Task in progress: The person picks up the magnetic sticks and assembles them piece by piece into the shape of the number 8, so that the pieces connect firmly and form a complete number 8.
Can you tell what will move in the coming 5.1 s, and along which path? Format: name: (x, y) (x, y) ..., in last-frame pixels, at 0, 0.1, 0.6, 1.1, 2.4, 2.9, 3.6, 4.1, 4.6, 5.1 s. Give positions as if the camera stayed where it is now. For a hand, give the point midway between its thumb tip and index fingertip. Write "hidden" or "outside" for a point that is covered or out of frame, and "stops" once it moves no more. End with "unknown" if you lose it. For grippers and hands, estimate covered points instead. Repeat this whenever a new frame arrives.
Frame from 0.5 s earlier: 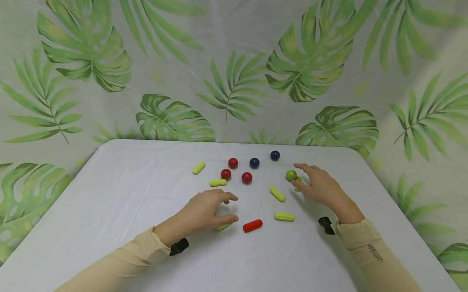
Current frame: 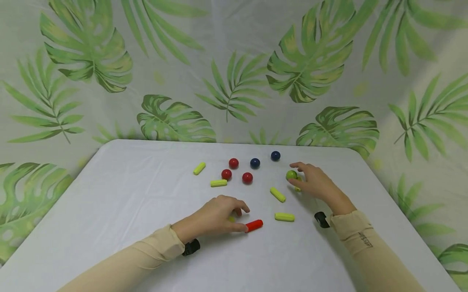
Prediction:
red magnetic stick: (253, 226) (253, 226) (253, 225) (254, 224) (244, 196) (243, 193) (245, 193) stops
green magnetic ball: (292, 176) (292, 176) (291, 176) (291, 176) (290, 175) (279, 184) (268, 193) (263, 197) stops
left hand: (250, 220) (251, 221) (251, 224) (252, 225) (244, 198) stops
right hand: (291, 173) (291, 173) (289, 173) (290, 174) (290, 173) (279, 184) (268, 193) (264, 197) stops

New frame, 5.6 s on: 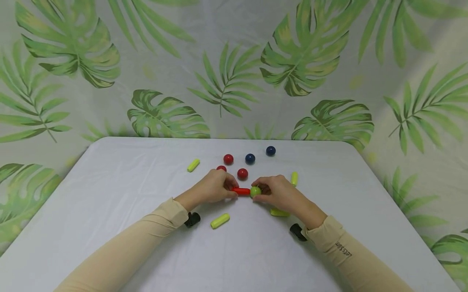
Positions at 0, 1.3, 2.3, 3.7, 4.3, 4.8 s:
red magnetic ball: (222, 170) (222, 170) (221, 171) (226, 171) (224, 185) (224, 191)
left hand: (241, 192) (226, 167) (226, 170) (231, 172) (229, 185) (229, 191)

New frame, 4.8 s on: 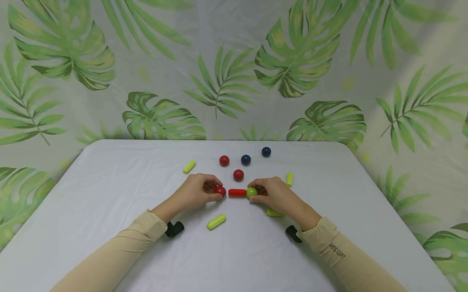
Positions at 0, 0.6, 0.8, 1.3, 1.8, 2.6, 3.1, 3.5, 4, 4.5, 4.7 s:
right hand: (252, 194) (252, 194) (252, 194) (252, 194) (252, 194) (253, 194) (244, 202) (232, 217) (226, 226) stops

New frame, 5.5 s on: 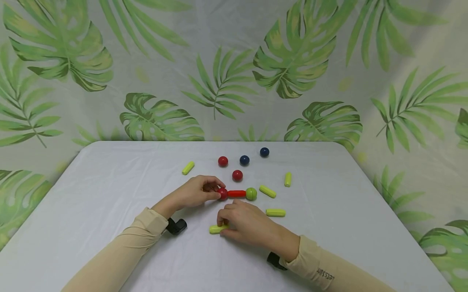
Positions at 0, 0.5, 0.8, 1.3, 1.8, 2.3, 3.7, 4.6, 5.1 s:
yellow-green magnetic stick: (219, 230) (224, 229) (223, 227) (222, 217) (221, 211) stops
right hand: (224, 230) (227, 230) (227, 227) (225, 217) (225, 211) (226, 210) (229, 208) (246, 180) (249, 162)

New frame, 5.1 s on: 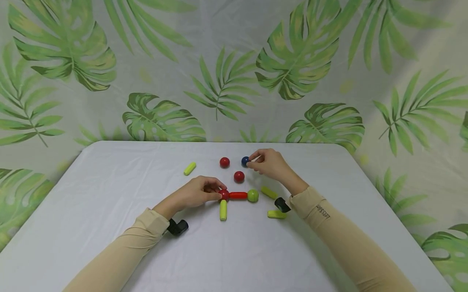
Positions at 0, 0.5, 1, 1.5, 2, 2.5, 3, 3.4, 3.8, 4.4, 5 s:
dark blue magnetic ball: (246, 161) (246, 161) (246, 161) (246, 160) (249, 162) (252, 165) (250, 171) (248, 176) (246, 184) (239, 201) (231, 220)
right hand: (251, 163) (252, 159) (248, 160) (248, 161) (251, 163) (254, 165) (252, 171) (250, 177) (248, 185) (242, 203) (233, 221)

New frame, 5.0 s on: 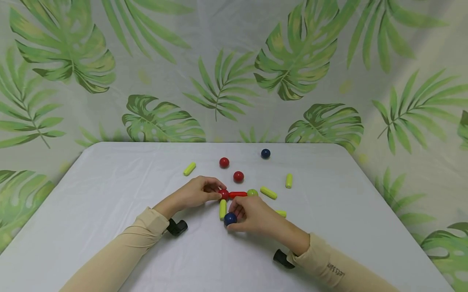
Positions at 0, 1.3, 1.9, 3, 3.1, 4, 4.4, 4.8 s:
dark blue magnetic ball: (230, 220) (223, 225) stops
left hand: (227, 193) (227, 193) (227, 193) (226, 204) (227, 209) (228, 225) stops
right hand: (233, 221) (225, 225) (224, 225) (244, 218) (249, 217) (273, 214) (277, 214) (279, 216)

